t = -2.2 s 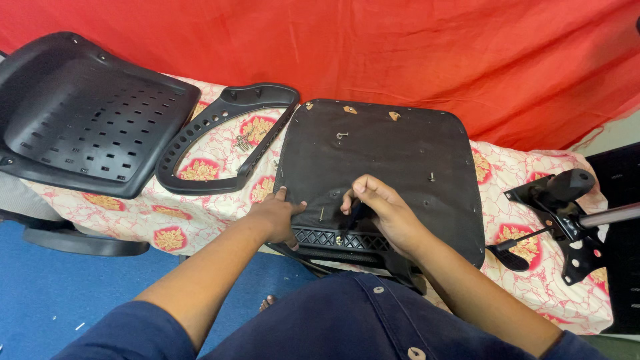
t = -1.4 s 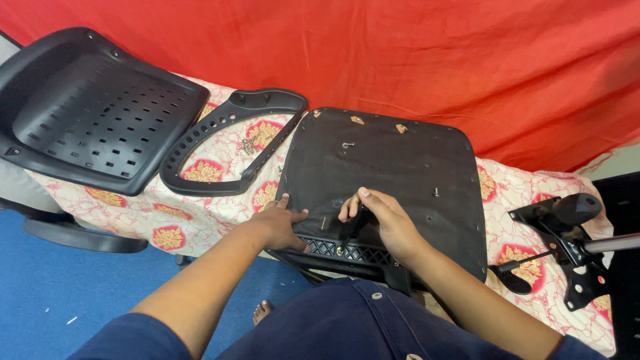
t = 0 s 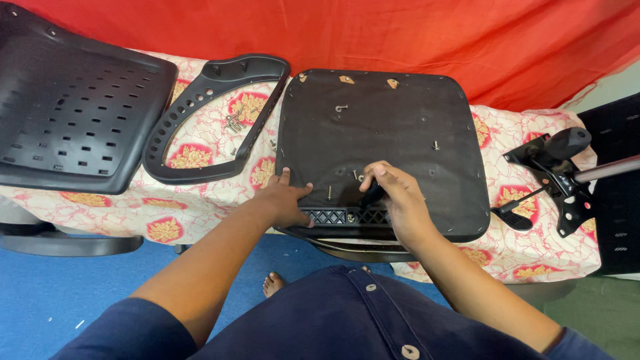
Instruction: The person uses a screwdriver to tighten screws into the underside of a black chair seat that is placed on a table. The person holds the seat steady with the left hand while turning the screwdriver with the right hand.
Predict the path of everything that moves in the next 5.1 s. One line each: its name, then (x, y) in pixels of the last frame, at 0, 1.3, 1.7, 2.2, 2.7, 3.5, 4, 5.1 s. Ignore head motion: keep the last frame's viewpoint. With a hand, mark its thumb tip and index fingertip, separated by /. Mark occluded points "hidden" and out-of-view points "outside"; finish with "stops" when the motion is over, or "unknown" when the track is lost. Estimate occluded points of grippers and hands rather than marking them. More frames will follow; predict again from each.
black-handled screwdriver: (371, 197) (365, 199) (372, 197) (365, 203) (373, 197) (378, 190) (375, 192) (354, 202)
right hand: (382, 167)/(366, 187) (357, 169)/(358, 187) (373, 154)/(362, 194) (354, 176)/(355, 187) (373, 163)/(365, 181) (387, 162)/(381, 168) (391, 154)/(374, 181) (347, 179)/(348, 186)

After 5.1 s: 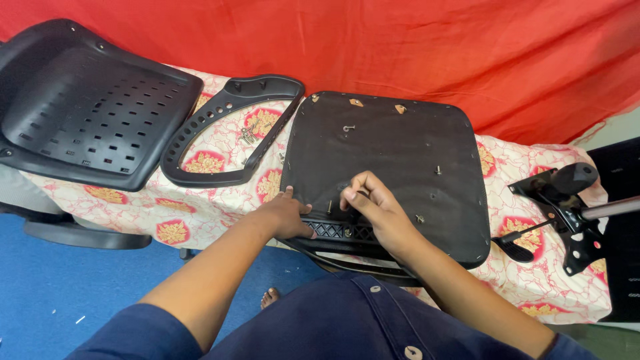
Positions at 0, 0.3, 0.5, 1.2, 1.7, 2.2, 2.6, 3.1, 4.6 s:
black-handled screwdriver: (356, 213) (364, 208) (365, 208) (364, 209) (367, 207) (367, 206) (364, 208) (368, 205) (372, 203)
right hand: (351, 191)/(351, 198) (369, 174)/(357, 199) (368, 179)/(356, 202) (368, 184)/(362, 194) (379, 174)/(370, 189) (382, 173)/(369, 196) (364, 185)/(362, 194) (377, 183)/(362, 187) (380, 169)/(365, 194)

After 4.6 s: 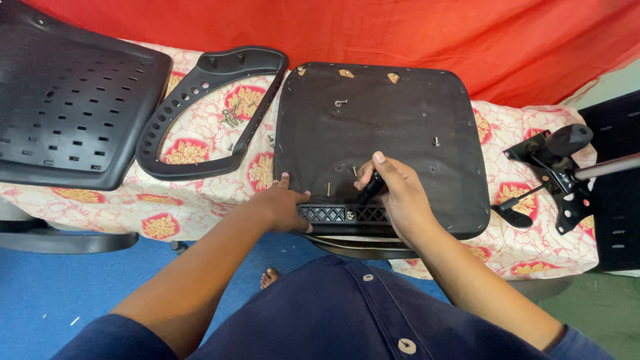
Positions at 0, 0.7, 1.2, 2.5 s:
left hand: (309, 233)/(310, 193) (310, 226)/(298, 205) (310, 226)/(300, 202) (311, 227)/(302, 201)
right hand: (380, 153)/(364, 180) (380, 157)/(365, 187) (374, 167)/(375, 175) (374, 161)/(363, 183)

